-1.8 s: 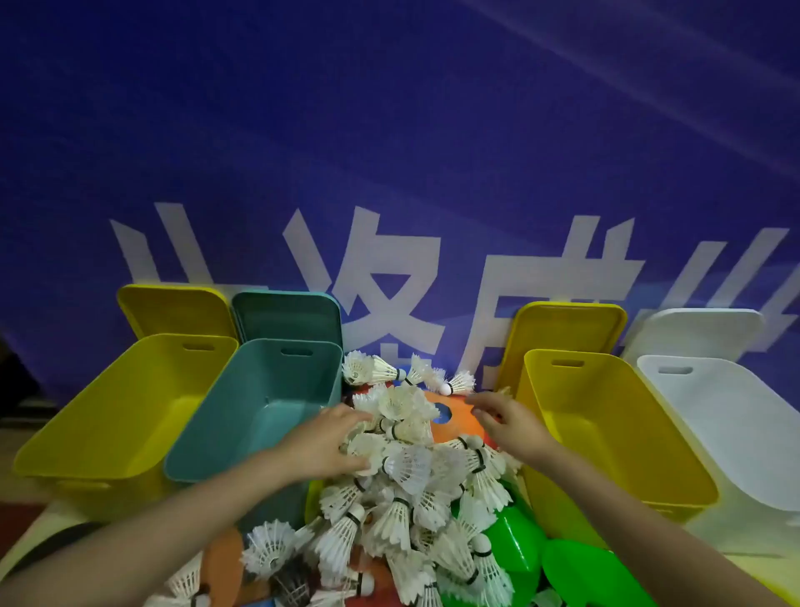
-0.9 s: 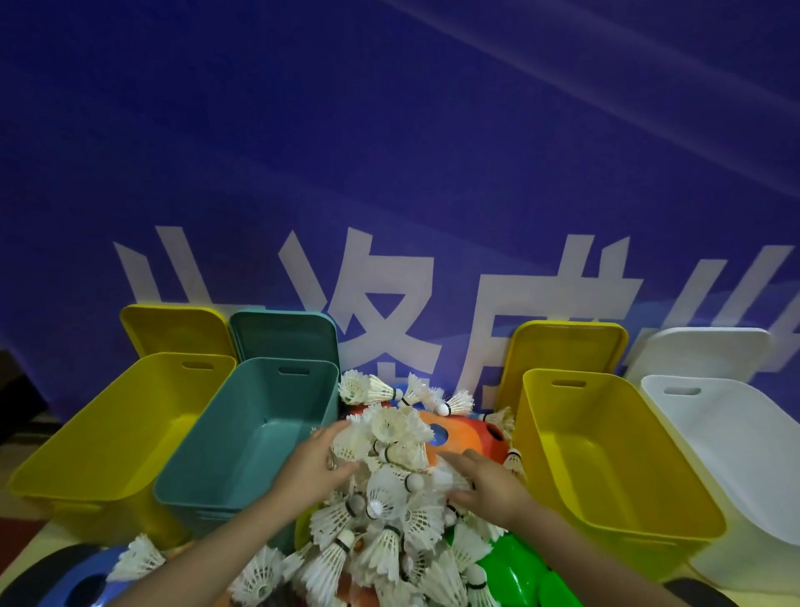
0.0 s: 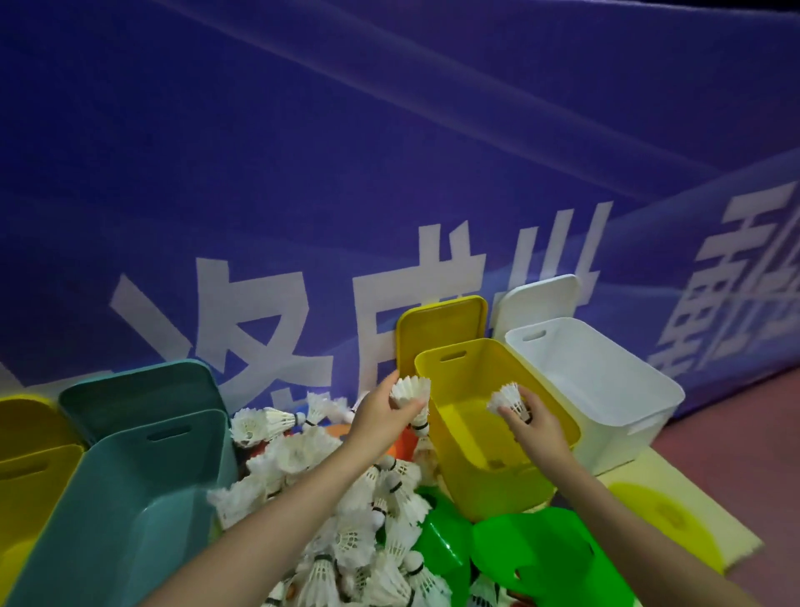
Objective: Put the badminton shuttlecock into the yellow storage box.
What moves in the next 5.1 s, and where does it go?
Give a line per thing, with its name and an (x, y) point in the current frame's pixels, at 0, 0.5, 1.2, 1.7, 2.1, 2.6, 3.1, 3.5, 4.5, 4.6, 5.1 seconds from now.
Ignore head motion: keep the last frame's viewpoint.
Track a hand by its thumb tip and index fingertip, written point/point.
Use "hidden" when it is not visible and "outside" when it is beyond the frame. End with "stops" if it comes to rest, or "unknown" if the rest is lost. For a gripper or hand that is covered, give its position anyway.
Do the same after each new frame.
white feather shuttlecock: (410, 395) (459, 384) (449, 376) (453, 408) stops
white feather shuttlecock: (509, 402) (517, 380) (474, 399) (474, 412) stops
white feather shuttlecock: hidden hidden hidden hidden hidden hidden (293, 449) (295, 455) (297, 413) (313, 399) (436, 385)
white feather shuttlecock: hidden hidden hidden hidden hidden hidden hidden (400, 489) (405, 439) (410, 426) (514, 383)
left hand: (421, 396)/(397, 366) (471, 384)/(448, 366) (458, 377)/(441, 357) (460, 401)/(443, 396) (464, 397)/(441, 389) (410, 357)/(420, 349) (305, 447)/(295, 426) (313, 460)/(297, 415) (321, 414)/(305, 381) (335, 399)/(317, 369) (456, 378)/(438, 359)
right hand: (500, 404)/(514, 386) (511, 384)/(511, 374) (476, 403)/(475, 395) (473, 412)/(482, 418) (478, 412)/(489, 406) (448, 380)/(442, 379) (388, 458)/(388, 445) (391, 498)/(401, 474) (396, 446)/(393, 425) (402, 431)/(398, 409) (506, 382)/(502, 367)

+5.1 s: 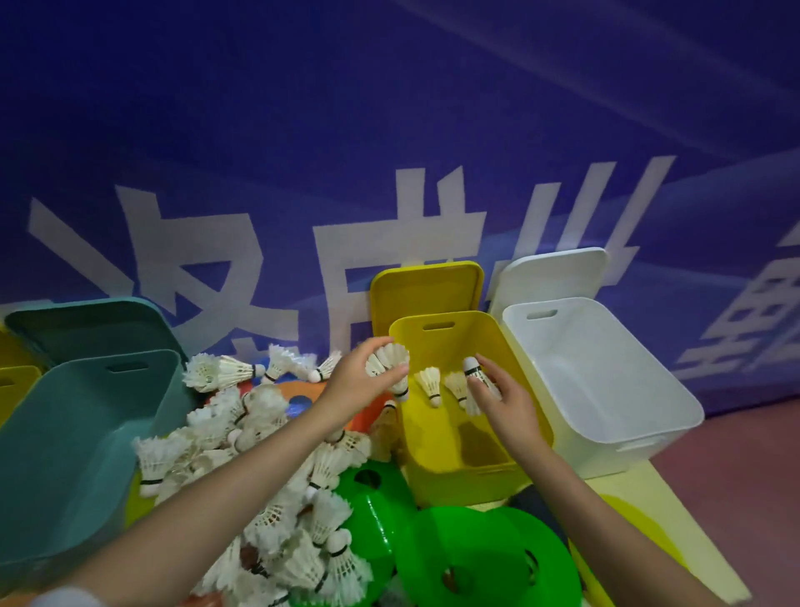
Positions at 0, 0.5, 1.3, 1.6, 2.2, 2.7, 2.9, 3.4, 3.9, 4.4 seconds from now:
white feather shuttlecock: (390, 365) (446, 416) (432, 421) (426, 409) stops
white feather shuttlecock: (480, 378) (513, 408) (498, 411) (461, 391) (461, 430) stops
white feather shuttlecock: hidden hidden hidden hidden hidden hidden hidden (244, 422) (253, 416) (308, 396)
white feather shuttlecock: hidden hidden hidden hidden hidden hidden (331, 459) (329, 455) (335, 419) (374, 382)
left hand: (406, 364)/(395, 336) (465, 392)/(446, 389) (453, 382)/(449, 363) (416, 370)/(403, 342) (398, 368)/(392, 346) (296, 425)/(312, 412) (246, 436)/(263, 427) (228, 441)/(237, 398) (235, 424)/(240, 390) (292, 403)/(291, 376)
right hand: (471, 376)/(474, 355) (504, 397)/(506, 377) (490, 406)/(490, 397) (457, 390)/(458, 389) (455, 382)/(459, 374) (371, 389)/(364, 379) (335, 426)/(336, 411) (340, 440)/(349, 428) (337, 412)/(342, 398) (380, 371)/(382, 365)

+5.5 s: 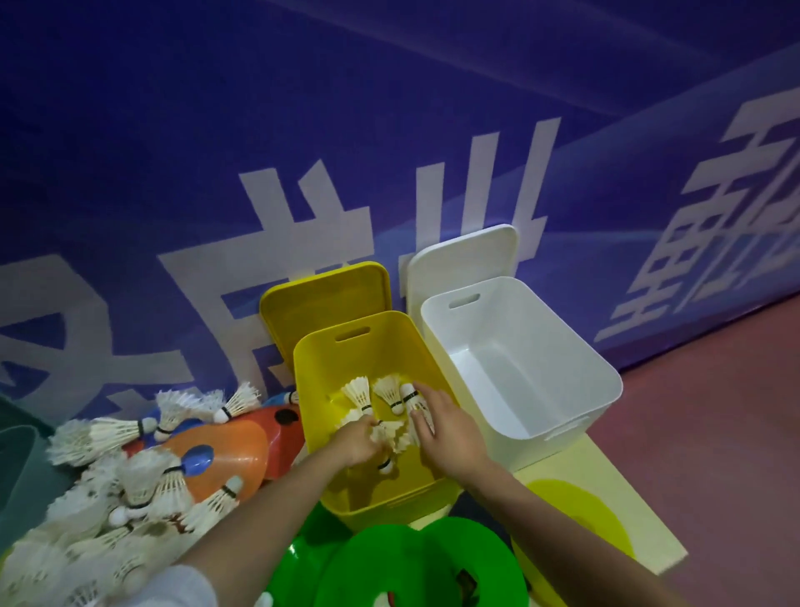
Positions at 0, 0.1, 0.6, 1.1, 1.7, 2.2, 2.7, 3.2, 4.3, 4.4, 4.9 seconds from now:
white feather shuttlecock: (380, 453) (378, 459) (356, 466) stops
white feather shuttlecock: (416, 408) (420, 405) (416, 413) (384, 429) (376, 423) stops
white plastic shuttlecock: (75, 598) (75, 598) (75, 598) (75, 598) (75, 598) (75, 598) (75, 598) (94, 591) (143, 493) (184, 480) (341, 403)
white feather shuttlecock: hidden hidden hidden hidden hidden hidden (124, 484) (128, 476) (289, 426) (324, 414) (414, 405)
left hand: (385, 443)/(377, 420) (385, 450)/(376, 426) (373, 400)/(377, 381) (308, 408)/(295, 377) (306, 410)/(294, 379) (249, 432)/(257, 408) (41, 560)/(66, 532) outside/(84, 540) (143, 512)/(125, 465) (184, 496)/(170, 449) (346, 416)/(334, 381)
right hand: (412, 409)/(415, 380) (416, 405)/(420, 376) (411, 414)/(414, 386) (381, 429)/(387, 432) (376, 423)/(380, 411) (326, 421)/(319, 410) (184, 476)/(183, 459) (116, 478)/(170, 439) (290, 414)/(304, 397) (323, 403)/(338, 383) (407, 417)/(421, 376)

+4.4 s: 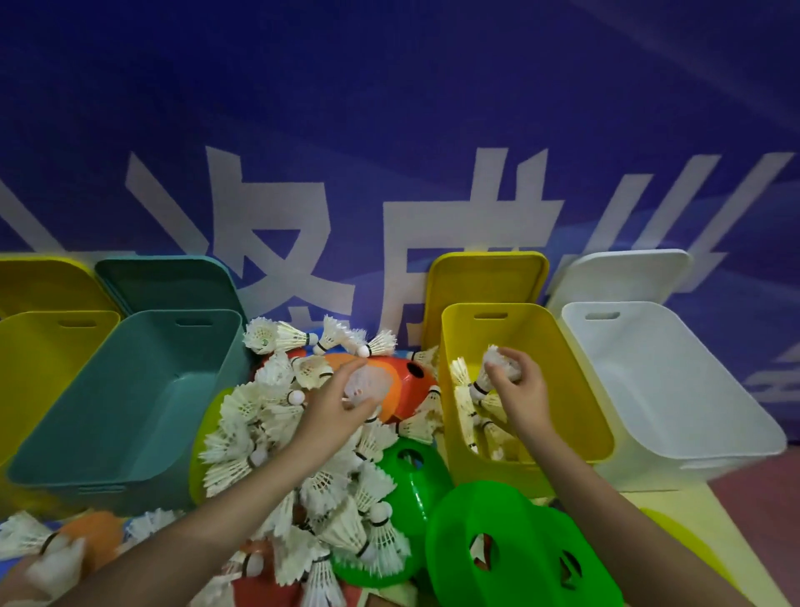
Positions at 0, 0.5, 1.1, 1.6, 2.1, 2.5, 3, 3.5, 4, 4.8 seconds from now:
white plastic shuttlecock: (366, 386) (488, 370) (479, 368) stops
white feather shuttlecock: (496, 369) (566, 390) (564, 390) (557, 394) (530, 414) (522, 416) (520, 419) (519, 421) (519, 421) hidden
white feather shuttlecock: hidden hidden hidden hidden hidden hidden hidden (308, 438) (327, 439) (359, 383)
white feather shuttlecock: hidden hidden hidden hidden hidden hidden hidden (368, 439) (372, 444) (446, 365)
left hand: (375, 396)/(370, 357) (501, 380)/(492, 348) (495, 371)/(476, 349) (499, 357)/(495, 342) (451, 350)/(448, 328) (449, 347)/(445, 327) (411, 353)/(415, 339) (300, 434)/(306, 419) (316, 449)/(328, 422) (362, 367)/(369, 340)
right hand: (489, 361)/(498, 350) (550, 400)/(567, 368) (549, 397)/(558, 373) (543, 408)/(550, 385) (524, 412)/(530, 401) (515, 409)/(521, 397) (487, 353)/(481, 337) (377, 434)/(364, 408) (379, 451)/(370, 421) (438, 376)/(437, 356)

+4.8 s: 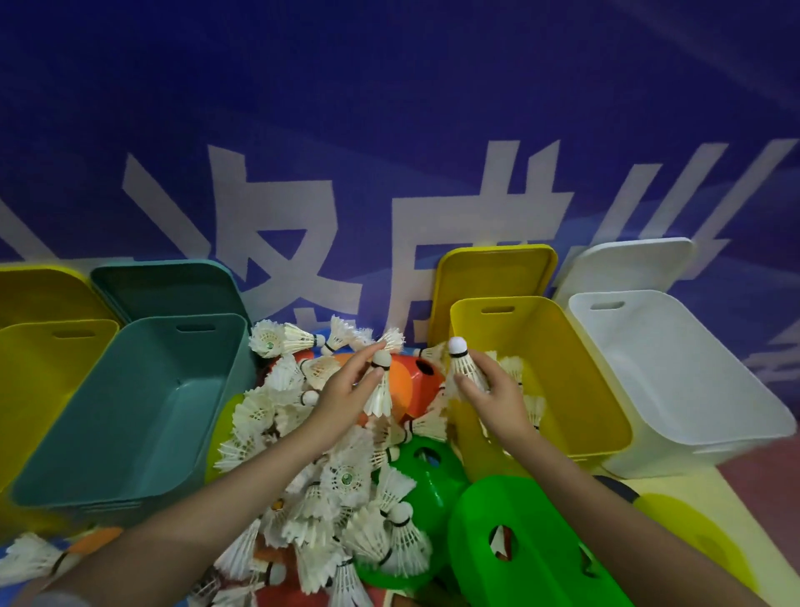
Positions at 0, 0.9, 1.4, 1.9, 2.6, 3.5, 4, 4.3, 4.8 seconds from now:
white feather shuttlecock: (379, 386) (517, 412) (494, 457) stops
white feather shuttlecock: (465, 363) (574, 384) (566, 389) (561, 407) (510, 408) hidden hidden hidden hidden
white feather shuttlecock: hidden hidden hidden hidden (385, 431) (385, 431) (385, 431) (389, 430) (385, 412)
left hand: (380, 369)/(385, 341) (524, 398)/(522, 387) (508, 450)/(501, 431) (498, 373)/(508, 357) (466, 363)/(455, 336) (418, 355)/(413, 336) (310, 402)/(306, 382) (309, 432)/(310, 392) (313, 413)/(314, 372)
right hand: (457, 375)/(455, 354) (573, 392)/(577, 383) (565, 393)/(566, 381) (560, 408)/(562, 393) (510, 404)/(502, 400) (482, 367)/(472, 361) (386, 421)/(386, 398) (387, 452)/(389, 413) (377, 426)/(388, 407)

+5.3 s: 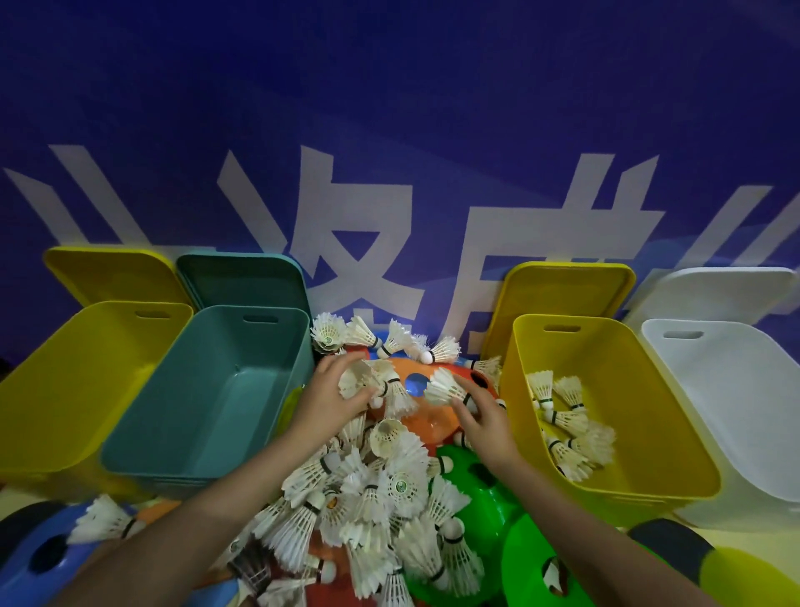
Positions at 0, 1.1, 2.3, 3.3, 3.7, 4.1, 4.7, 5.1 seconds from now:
white feather shuttlecock: (359, 382) (558, 407) (541, 441) (541, 441) hidden hidden hidden hidden
white feather shuttlecock: (448, 389) (636, 414) (618, 430) (547, 412) hidden hidden hidden hidden
white feather shuttlecock: hidden hidden hidden hidden hidden hidden (311, 446) (314, 426)
left hand: (373, 386)/(368, 352) (594, 412)/(579, 390) (585, 399)/(576, 390) (522, 370)/(515, 343) (515, 373)/(510, 354) (367, 410)/(377, 391) (316, 466)/(328, 403) (326, 438)/(333, 397)
right hand: (452, 400)/(454, 375) (663, 431)/(655, 406) (645, 432)/(638, 413) (567, 408)/(569, 393) (579, 386)/(568, 373) (460, 414)/(450, 404) (399, 518)/(382, 455) (411, 470)/(420, 417)

